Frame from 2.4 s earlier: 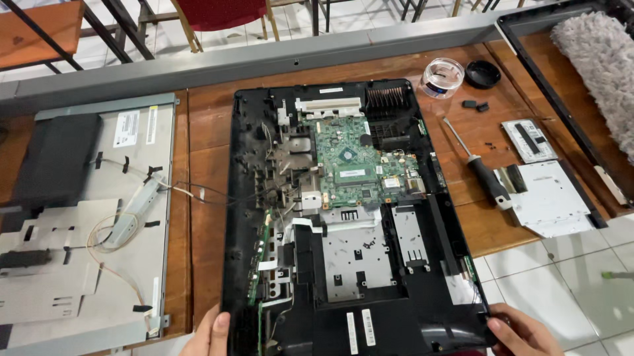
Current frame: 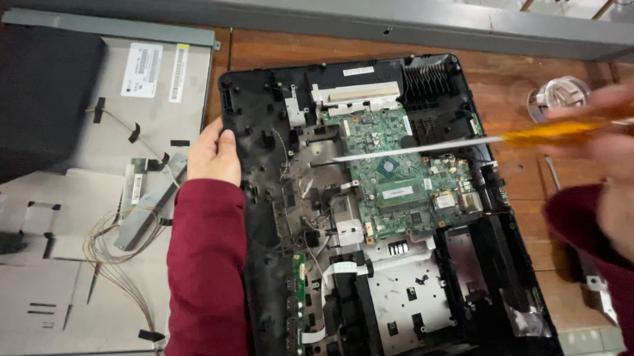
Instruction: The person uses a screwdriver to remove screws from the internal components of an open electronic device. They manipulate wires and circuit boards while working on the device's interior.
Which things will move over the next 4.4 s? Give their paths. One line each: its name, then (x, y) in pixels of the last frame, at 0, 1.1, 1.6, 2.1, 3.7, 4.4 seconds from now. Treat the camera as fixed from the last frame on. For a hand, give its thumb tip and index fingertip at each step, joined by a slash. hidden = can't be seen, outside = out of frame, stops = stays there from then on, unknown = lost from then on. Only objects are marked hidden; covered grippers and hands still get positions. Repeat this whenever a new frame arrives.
orange-handled screwdriver: (505, 138) (377, 110) (404, 127) (418, 190) (557, 192) (386, 176)
left hand: (225, 135)/(234, 117) (263, 162)/(261, 166) (267, 162)/(265, 168) (267, 166)/(264, 172) (268, 166)/(266, 171) (269, 163)/(266, 167)
right hand: (588, 139)/(585, 101) (422, 96)/(445, 67) (459, 116)/(504, 80) (500, 173)/(481, 153) (575, 200)/(589, 167) (428, 165)/(433, 152)

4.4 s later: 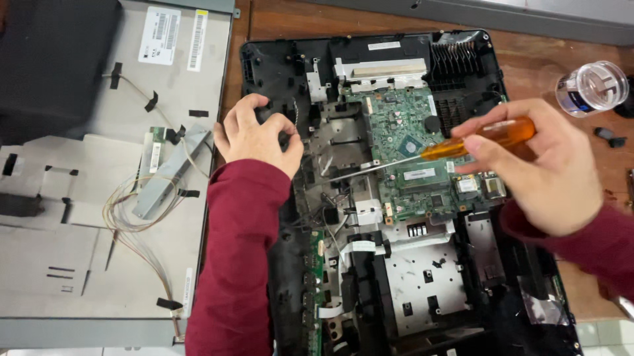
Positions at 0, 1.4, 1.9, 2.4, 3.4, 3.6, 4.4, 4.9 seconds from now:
orange-handled screwdriver: (423, 155) (424, 173) (425, 165) (437, 153) (433, 156) (442, 148) (424, 159) (592, 198)
left hand: (294, 139)/(291, 143) (300, 164)/(294, 160) (299, 155)/(288, 156) (298, 161)/(289, 157) (297, 165)/(291, 162) (299, 161)/(298, 166) (302, 174)/(299, 171) (297, 156)/(291, 156)
right hand: (472, 144)/(477, 131) (435, 173)/(429, 165) (443, 170)/(434, 151) (457, 158)/(454, 134) (453, 161)/(446, 143) (460, 153)/(456, 134) (441, 161)/(434, 149) (602, 211)/(617, 181)

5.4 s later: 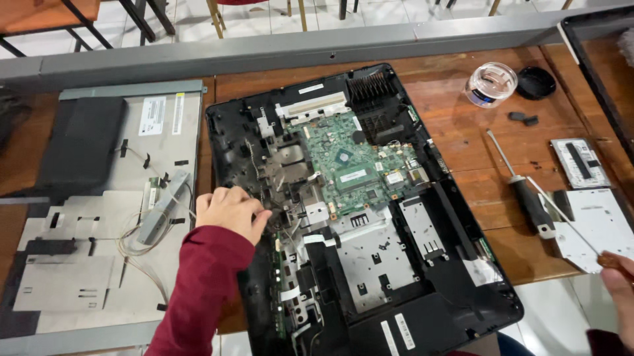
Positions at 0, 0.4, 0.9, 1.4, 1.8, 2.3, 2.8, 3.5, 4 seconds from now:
orange-handled screwdriver: (598, 256) (560, 245) (540, 251) (519, 234) (505, 229) stops
thin twisted wire: (256, 176) (256, 176) (275, 172) (278, 146) (278, 139) (289, 138) hidden hidden (281, 152)
left hand: (269, 212)/(260, 217) (268, 206)/(261, 211) (279, 165)/(279, 171) (282, 141)/(277, 145) (283, 130)/(276, 144) (295, 132)/(296, 134) (295, 136)/(290, 141) (292, 133)/(288, 136) (290, 149)/(290, 151)
right hand: (607, 265)/(605, 252) (569, 263)/(572, 246) (549, 264)/(551, 254) (524, 246)/(528, 232) (511, 240)/(519, 228) (508, 238)/(518, 228) stops

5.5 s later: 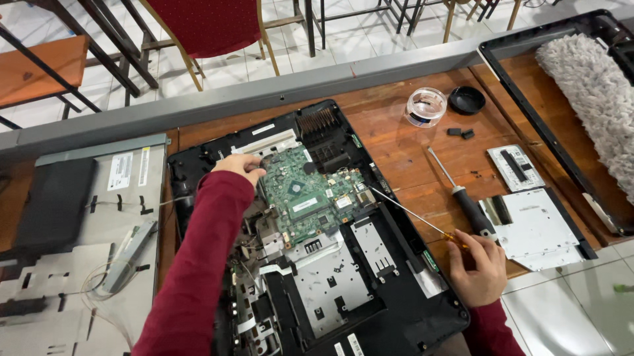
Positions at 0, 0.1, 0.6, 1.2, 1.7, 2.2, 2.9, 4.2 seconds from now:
orange-handled screwdriver: (446, 234) (445, 235) (445, 234) (446, 234) (444, 233) (446, 235) (444, 233) (413, 149)
left hand: (263, 172)/(260, 162) (260, 174)/(255, 165) (255, 176)/(247, 175) (253, 173)/(252, 171) (252, 174)/(252, 172) (254, 173)/(252, 171) (255, 172)/(254, 173) (265, 171)/(259, 169)
right hand: (452, 241)/(457, 232) (452, 241)/(457, 233) (451, 241)/(456, 232) (452, 240)/(458, 231) (451, 240)/(458, 232) (452, 240)/(459, 232) (449, 240)/(457, 230) (393, 155)/(397, 162)

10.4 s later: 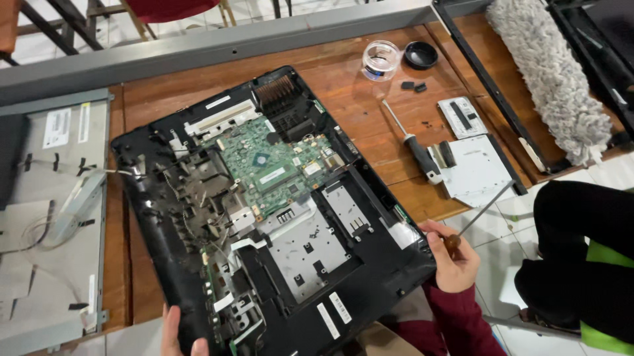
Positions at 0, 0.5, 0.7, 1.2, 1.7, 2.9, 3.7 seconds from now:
orange-handled screwdriver: (457, 236) (434, 192) (422, 179) (431, 184) (429, 172) (433, 178) (412, 155)
open black computer chassis with green motherboard: (271, 210) (252, 220) (244, 219) (262, 207) (255, 204) (254, 201) (248, 209)
right hand: (431, 234)/(429, 226) (416, 200)/(414, 193) (406, 187)/(403, 181) (417, 192)/(421, 182) (418, 179)/(419, 174) (415, 187)/(426, 180) (411, 167)/(412, 160)

